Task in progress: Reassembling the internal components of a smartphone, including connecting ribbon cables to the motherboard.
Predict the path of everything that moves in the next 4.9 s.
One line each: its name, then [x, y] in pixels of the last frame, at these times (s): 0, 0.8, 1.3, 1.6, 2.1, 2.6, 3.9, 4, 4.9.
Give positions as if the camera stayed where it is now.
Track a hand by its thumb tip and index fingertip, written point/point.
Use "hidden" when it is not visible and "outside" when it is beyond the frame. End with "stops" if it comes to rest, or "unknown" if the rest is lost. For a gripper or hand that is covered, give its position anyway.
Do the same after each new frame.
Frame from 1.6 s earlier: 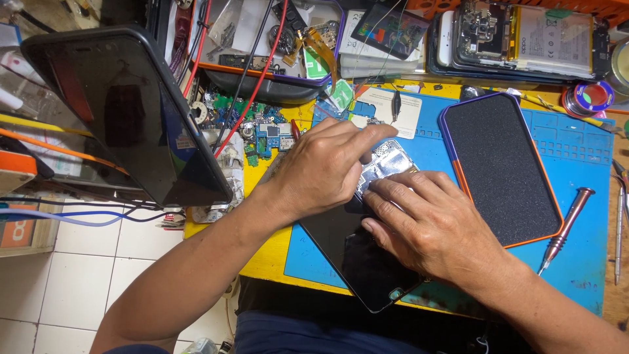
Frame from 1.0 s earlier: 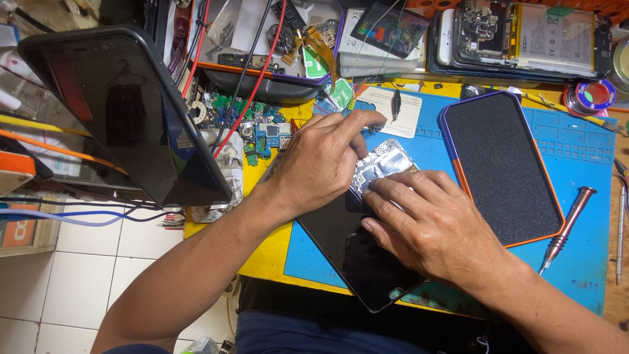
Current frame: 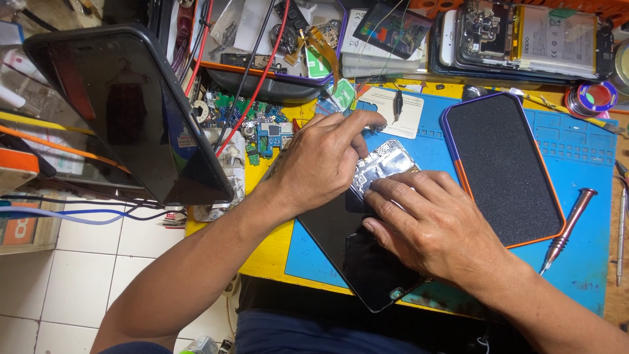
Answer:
left hand: [343, 149]/[382, 125] [342, 150]/[382, 127] [339, 147]/[381, 124] [352, 134]/[373, 110] [359, 130]/[376, 107] [348, 249]/[351, 196] [370, 293]/[343, 180] [376, 290]/[345, 179] [333, 206]/[319, 162]
right hand: [364, 222]/[367, 196] [364, 221]/[366, 195] [364, 223]/[368, 195] [365, 225]/[369, 197] [423, 176]/[424, 157] [425, 175]/[425, 161] [416, 184]/[417, 169] stops

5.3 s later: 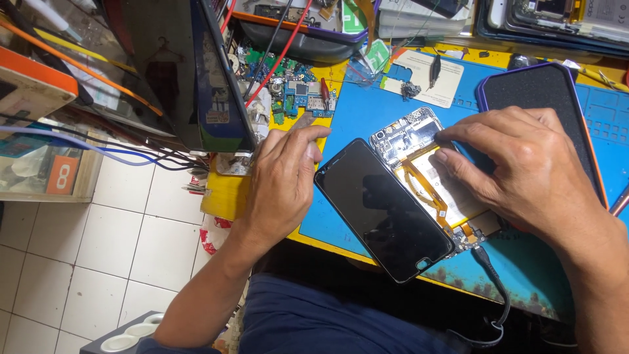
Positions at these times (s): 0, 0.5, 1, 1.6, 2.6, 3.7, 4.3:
left hand: [311, 151]/[327, 133] [315, 153]/[330, 132] [319, 156]/[333, 136] [375, 213]/[365, 143] [387, 157]/[438, 145] [373, 159]/[419, 152] [393, 181]/[406, 164]
right hand: [443, 158]/[445, 142] [442, 158]/[444, 142] [442, 159]/[445, 141] [442, 158]/[444, 139] [441, 156]/[446, 143] [402, 286]/[436, 263] [405, 289]/[438, 265]

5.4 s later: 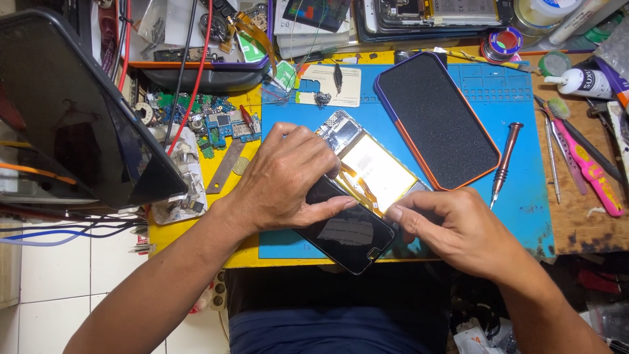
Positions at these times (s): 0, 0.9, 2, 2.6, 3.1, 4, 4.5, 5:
left hand: [358, 201]/[329, 173] [350, 191]/[334, 169] [334, 168]/[340, 159] [342, 158]/[343, 143] [315, 81]/[324, 65] [313, 113]/[332, 86] [333, 142]/[330, 123] [323, 132]/[327, 126]
right hand: [394, 213]/[388, 227] [390, 220]/[395, 227] [387, 76]/[388, 80] [399, 84]/[397, 78] [377, 112]/[369, 98] [370, 124]/[355, 113] [362, 151]/[351, 137] [350, 159]/[337, 149]

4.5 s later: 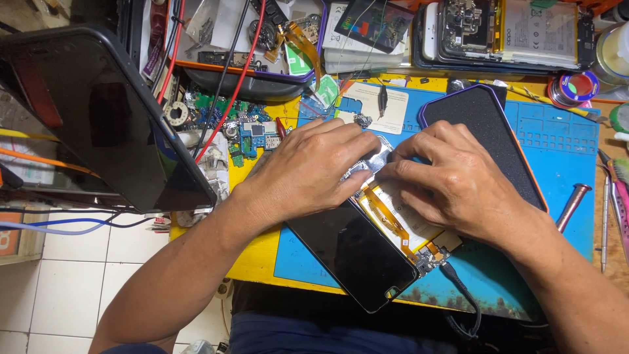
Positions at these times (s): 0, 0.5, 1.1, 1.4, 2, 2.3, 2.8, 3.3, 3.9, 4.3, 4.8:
black smartphone display panel with silver back: [346, 244] [346, 244] [346, 244] [346, 244] [346, 244] [346, 244] [346, 244] [346, 244] [346, 244] [351, 247] [369, 198]
orange ribbon cable: [387, 214] [387, 214] [387, 214] [387, 214] [387, 214] [387, 214] [387, 214] [387, 214] [387, 214] [387, 214] [417, 191]
left hand: [367, 173]/[368, 154] [357, 161]/[363, 156] [357, 151]/[361, 148] [357, 149]/[361, 146] [360, 138]/[371, 127] [366, 149]/[357, 142] [357, 171]/[346, 158] [342, 156]/[339, 142] [339, 151]/[343, 132] [352, 146]/[359, 140] [389, 69]/[410, 70]
right hand: [396, 186]/[387, 170] [382, 194]/[370, 182] [361, 198]/[356, 191] [358, 198]/[360, 194] [363, 184]/[364, 182] [382, 186]/[383, 187] [390, 181]/[383, 179] [378, 189]/[380, 186] [370, 181]/[374, 181] [380, 185]/[373, 169] [403, 157]/[368, 158]

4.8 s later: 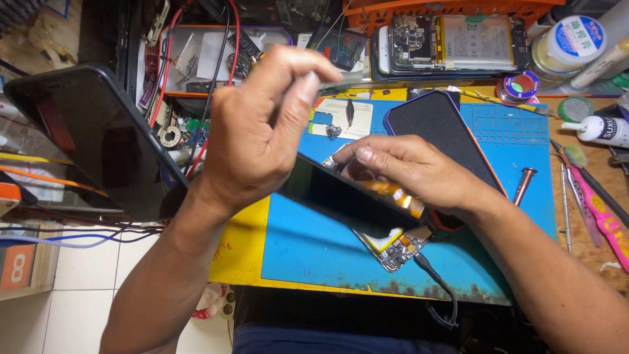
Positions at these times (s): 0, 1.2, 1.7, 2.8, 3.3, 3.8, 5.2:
black smartphone display panel with silver back: [344, 199] [400, 82] [392, 76] [381, 159] [377, 190] [377, 199] [375, 203]
orange ribbon cable: [386, 189] hidden [336, 71] hidden hidden hidden [396, 155]
left hand: [312, 81]/[334, 81] [339, 105]/[322, 55] [364, 133]/[357, 80] [329, 113]/[347, 99] [355, 128]/[371, 119] [359, 133]/[375, 129] [364, 140]/[369, 140]
right hand: [361, 156]/[335, 161] [442, 78]/[438, 46] [417, 100]/[450, 36] [382, 132]/[382, 107] [385, 140]/[378, 131] [379, 133]/[377, 124] [380, 130]/[380, 135]

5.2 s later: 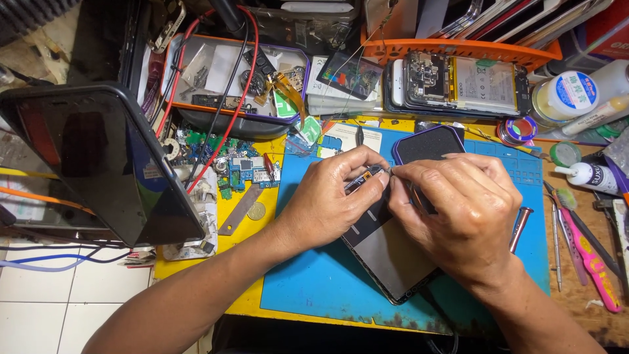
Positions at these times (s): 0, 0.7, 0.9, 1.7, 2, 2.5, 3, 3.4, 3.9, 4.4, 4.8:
black smartphone display panel with silver back: [388, 241] [384, 242] [385, 242] [385, 242] [386, 235] [406, 209] [455, 171] [452, 168] stops
orange ribbon cable: [413, 195] hidden hidden hidden hidden [518, 144] [487, 163] [399, 254] [393, 253] [388, 251] [360, 206]
left hand: [382, 177]/[385, 177] [382, 175]/[385, 176] [380, 175]/[385, 177] [379, 176]/[385, 176] [380, 172]/[384, 172] [378, 151]/[387, 146] [418, 145]/[414, 136] [399, 145]/[397, 134] [401, 157]/[388, 135] [185, 320]/[187, 302] [147, 324]/[149, 312]
right hand: [400, 170]/[402, 175] [396, 170]/[395, 175] [398, 169]/[394, 176] [396, 170]/[395, 175] [392, 179]/[396, 169] [548, 103]/[547, 96] [505, 108]/[509, 99] [382, 218]/[374, 199] [373, 214]/[378, 200] [376, 221]/[358, 209] [353, 241]/[351, 229]

